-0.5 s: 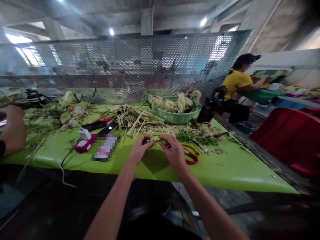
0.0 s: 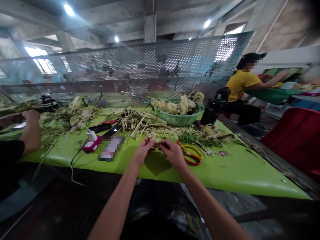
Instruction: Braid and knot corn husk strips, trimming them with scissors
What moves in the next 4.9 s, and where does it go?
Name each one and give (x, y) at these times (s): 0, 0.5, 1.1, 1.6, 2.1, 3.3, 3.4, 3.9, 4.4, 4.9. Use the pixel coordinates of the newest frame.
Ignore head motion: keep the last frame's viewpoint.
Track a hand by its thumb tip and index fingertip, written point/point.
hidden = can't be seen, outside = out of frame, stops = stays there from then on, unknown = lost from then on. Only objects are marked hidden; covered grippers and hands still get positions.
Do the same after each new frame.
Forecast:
small braid of corn husk strips: (155, 141) (153, 138) (152, 139) (151, 138) (152, 137) (150, 141) (151, 140) (148, 140) (149, 139) (153, 141)
right hand: (160, 145)/(159, 145) (162, 146)/(161, 147) (161, 145)/(160, 147) (164, 143)/(163, 143) (163, 144)/(163, 146) (161, 143)/(163, 145) (165, 142)/(166, 143) (160, 146)/(159, 146) stops

